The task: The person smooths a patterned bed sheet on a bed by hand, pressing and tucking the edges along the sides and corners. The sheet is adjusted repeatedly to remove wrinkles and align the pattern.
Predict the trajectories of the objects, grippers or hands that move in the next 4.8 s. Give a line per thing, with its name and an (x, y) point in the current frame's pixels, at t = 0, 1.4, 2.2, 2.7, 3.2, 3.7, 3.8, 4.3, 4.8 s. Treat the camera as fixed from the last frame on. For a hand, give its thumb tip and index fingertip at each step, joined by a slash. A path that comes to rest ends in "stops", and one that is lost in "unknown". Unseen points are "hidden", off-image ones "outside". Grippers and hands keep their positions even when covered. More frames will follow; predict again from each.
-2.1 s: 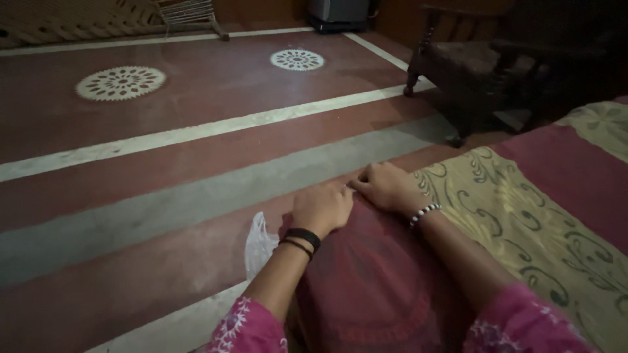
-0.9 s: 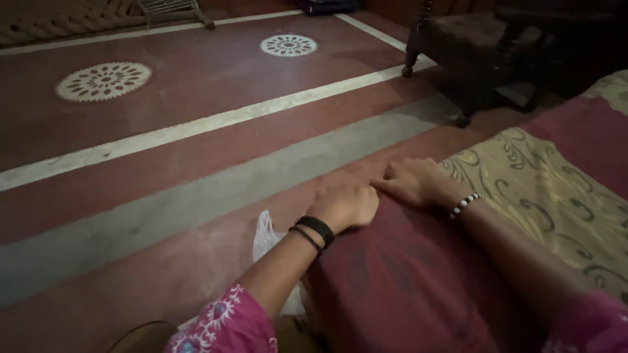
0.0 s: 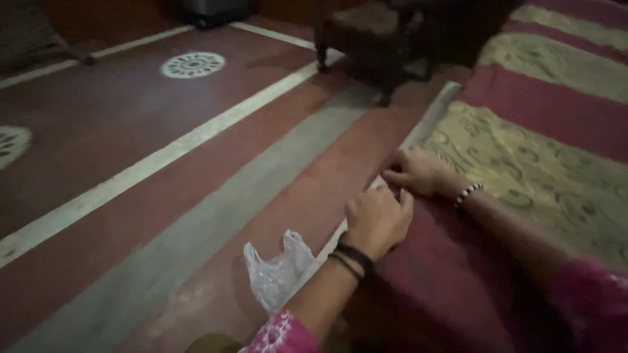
maroon and beige striped bed sheet: (520, 167) (535, 177) (527, 139) (524, 139) (567, 146) (558, 146) (550, 147) (524, 143) (520, 133)
left hand: (405, 190)/(388, 204) (411, 194)/(389, 185) (434, 153)/(424, 168) (427, 157)/(409, 168) (414, 132)/(410, 128) (432, 124)/(457, 112) (435, 122)/(456, 113) (448, 134)/(461, 120) (443, 134)/(457, 121)
right hand: (383, 174)/(392, 180) (417, 157)/(425, 134) (420, 136)/(419, 138) (417, 143)/(421, 146) (427, 128)/(447, 111) (436, 127)/(480, 120) (432, 127)/(477, 123) (416, 160)/(437, 140) (422, 163)/(442, 147)

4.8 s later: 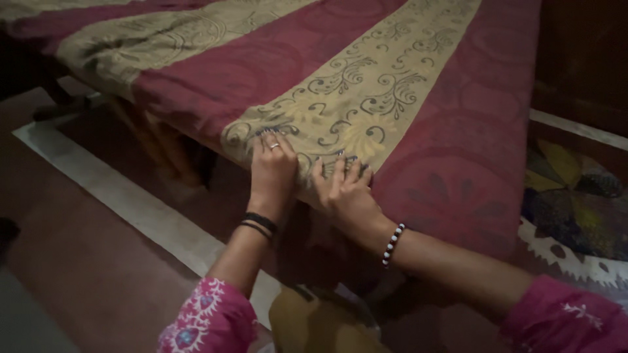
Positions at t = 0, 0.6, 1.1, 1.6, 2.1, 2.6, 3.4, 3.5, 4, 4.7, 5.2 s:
maroon and beige striped bed sheet: (358, 93) (354, 70) (385, 74) (401, 79) (406, 99) (382, 100) (384, 104) (381, 105) (393, 107) (385, 121) (381, 108)
left hand: (285, 155)/(274, 135) (282, 173)/(284, 156) (292, 185)/(299, 173) (330, 193)/(327, 185) (314, 206)/(305, 204) (286, 182)/(303, 181) (319, 164)/(333, 191) (319, 176)/(319, 228) (387, 206)/(357, 202) (425, 234)/(450, 207) (339, 183)/(360, 159)
right hand: (332, 186)/(324, 160) (352, 209)/(356, 192) (352, 220)/(353, 212) (404, 247)/(412, 222) (404, 257)/(410, 250) (390, 238)/(377, 234) (429, 215)/(398, 207) (429, 217)/(389, 214) (474, 276)/(474, 225) (460, 262)/(463, 219) (405, 228)/(396, 183)

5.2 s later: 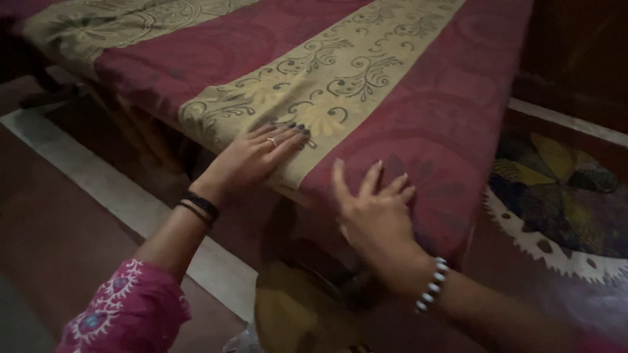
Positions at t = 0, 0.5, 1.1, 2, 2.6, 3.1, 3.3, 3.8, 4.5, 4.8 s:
maroon and beige striped bed sheet: (324, 78) (325, 83) (353, 78) (334, 48) (293, 36) (290, 60) (293, 61) (292, 56) (229, 28) (203, 20)
left hand: (284, 161)/(305, 134) (277, 157)/(296, 133) (234, 135)/(252, 108) (222, 129)/(211, 93) (166, 129)/(183, 123) (139, 104)/(180, 119) (158, 99)/(181, 111) (165, 88)/(186, 114) (158, 89)/(188, 97) (173, 98)/(196, 128)
right hand: (352, 209)/(342, 160) (329, 178)/(320, 145) (278, 169)/(283, 143) (252, 143)/(232, 115) (212, 138)/(178, 95) (198, 143)/(178, 80) (194, 138)/(179, 76) (191, 133)/(176, 76) (170, 121)/(158, 64) (155, 115)/(151, 61)

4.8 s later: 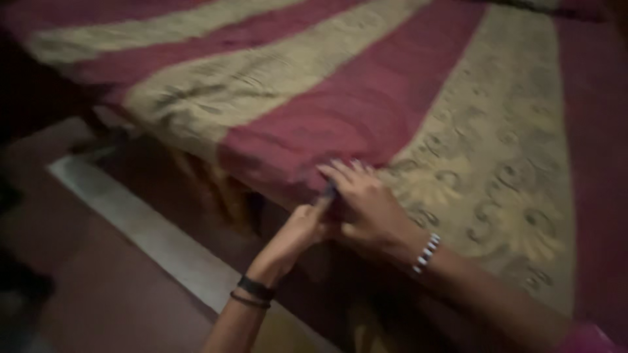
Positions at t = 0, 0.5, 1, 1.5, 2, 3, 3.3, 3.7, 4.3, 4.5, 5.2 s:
maroon and beige striped bed sheet: (383, 113) (358, 102) (351, 96) (356, 93) (338, 84) (319, 69) (326, 76) (338, 74) (343, 70) (336, 72) (325, 61)
left hand: (328, 195)/(340, 223) (277, 159)/(277, 180) (273, 162)/(273, 180) (258, 149)/(253, 174) (257, 151)/(260, 162) (245, 127)/(264, 135) (228, 134)/(250, 148) (202, 138)/(208, 136) (204, 138)/(204, 146) (202, 140)/(203, 148) (215, 119)/(215, 124)
right hand: (327, 228)/(325, 164) (303, 213)/(315, 159) (296, 180)/(312, 158) (277, 165)/(274, 132) (281, 176)/(267, 137) (271, 175)/(259, 131) (260, 176)/(239, 137) (248, 179)/(243, 137) (246, 156)/(245, 126) (242, 153)/(243, 126) (239, 151)/(240, 122)

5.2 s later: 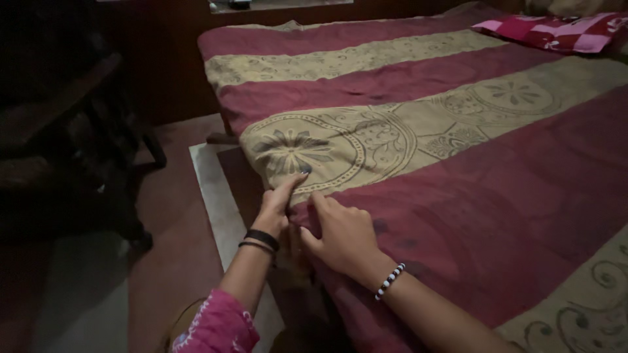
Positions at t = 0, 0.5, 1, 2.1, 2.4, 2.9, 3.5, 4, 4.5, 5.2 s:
maroon and beige striped bed sheet: (442, 157) (415, 149) (373, 119) (369, 116) (368, 119) (362, 118) (366, 125) (375, 134) (356, 116) (335, 98)
left hand: (302, 176)/(303, 179) (285, 175)/(300, 167) (257, 163)/(255, 167) (243, 134)/(254, 142) (255, 138)/(254, 147) (259, 132)/(258, 139) (257, 130)/(247, 132) (250, 162)/(255, 159) (241, 132)/(250, 140) (234, 107)/(244, 123)
right hand: (304, 232)/(317, 200) (287, 193)/(301, 180) (265, 154)/(274, 145) (257, 160)/(272, 132) (255, 149)/(267, 139) (235, 156)/(252, 122) (257, 138)/(262, 119) (257, 140)/(260, 119) (257, 138)/(262, 117) (235, 132)/(255, 104)

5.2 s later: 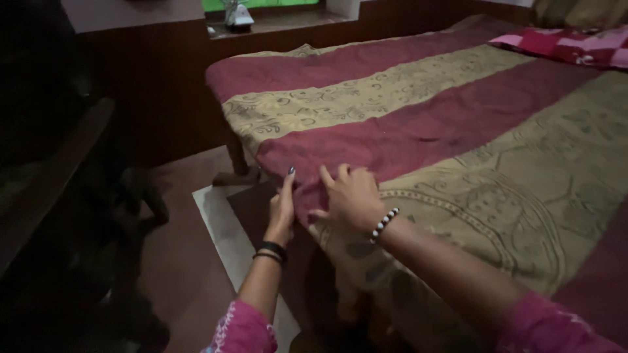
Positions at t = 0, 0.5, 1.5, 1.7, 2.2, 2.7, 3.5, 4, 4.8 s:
maroon and beige striped bed sheet: (442, 162) (421, 130) (391, 119) (365, 116) (350, 82) (369, 123) (355, 112) (353, 115) (335, 86)
left hand: (290, 173)/(296, 188) (292, 169)/(280, 173) (275, 155)/(255, 167) (265, 141)/(252, 156) (262, 137)/(258, 141) (262, 134)/(239, 137) (250, 115)/(238, 112) (251, 113)/(241, 109) (240, 110)/(225, 110)
right hand: (310, 219)/(329, 174) (303, 225)/(301, 162) (287, 179)/(281, 142) (274, 167)/(270, 129) (266, 153)/(267, 117) (273, 152)/(275, 113) (262, 149)/(272, 116) (262, 146)/(272, 114) (252, 110)/(260, 89)

